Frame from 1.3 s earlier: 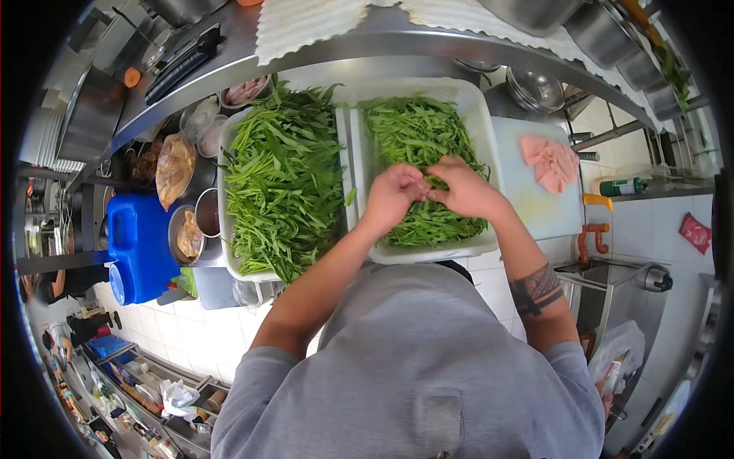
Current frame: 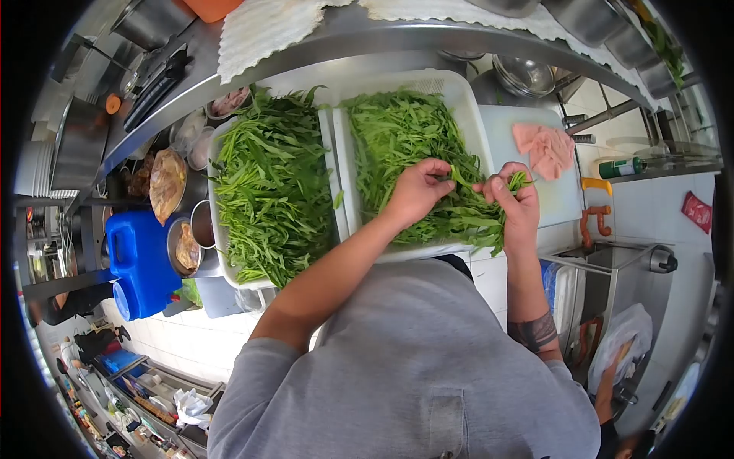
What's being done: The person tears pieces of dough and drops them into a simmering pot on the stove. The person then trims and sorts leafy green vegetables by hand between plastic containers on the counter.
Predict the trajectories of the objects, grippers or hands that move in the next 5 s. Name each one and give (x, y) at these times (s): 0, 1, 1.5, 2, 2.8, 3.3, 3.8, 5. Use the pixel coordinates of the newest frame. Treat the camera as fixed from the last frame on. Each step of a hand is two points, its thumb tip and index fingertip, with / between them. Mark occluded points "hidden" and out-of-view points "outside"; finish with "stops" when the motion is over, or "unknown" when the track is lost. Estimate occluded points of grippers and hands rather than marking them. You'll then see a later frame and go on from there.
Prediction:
bunch of leafy green stems: (482, 209) (453, 223) (497, 190) (507, 198) (471, 188) (467, 212) (434, 201) (487, 216)
left hand: (453, 185)/(448, 172) (440, 199)/(440, 190) (382, 168)/(380, 149) (394, 148)/(395, 122) (392, 164)/(393, 150) (387, 164)/(388, 173) (389, 164)/(392, 166) (403, 197)/(401, 185)
right hand: (496, 178)/(499, 174) (450, 193)/(448, 184) (500, 181)/(503, 182) (530, 165)/(520, 179) (462, 168)/(461, 155) (457, 194)/(457, 181) (431, 201)/(424, 185) (492, 196)/(486, 187)

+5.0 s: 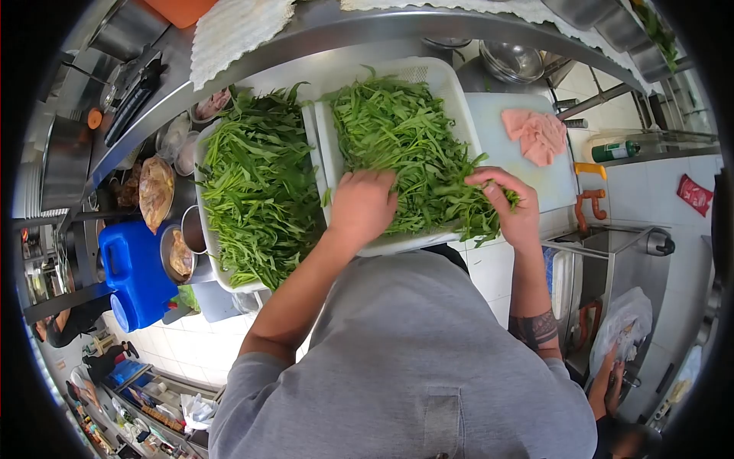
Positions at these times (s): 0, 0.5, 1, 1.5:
bunch of leafy green stems: (478, 208) (482, 217) (425, 230) (433, 228)
left hand: (391, 191)/(389, 179) (409, 194)/(407, 188) (401, 200)/(398, 195) (373, 198)/(377, 199)
right hand: (482, 186)/(475, 177) (472, 184)/(473, 172) (411, 187)/(409, 195) (423, 199)/(414, 202)

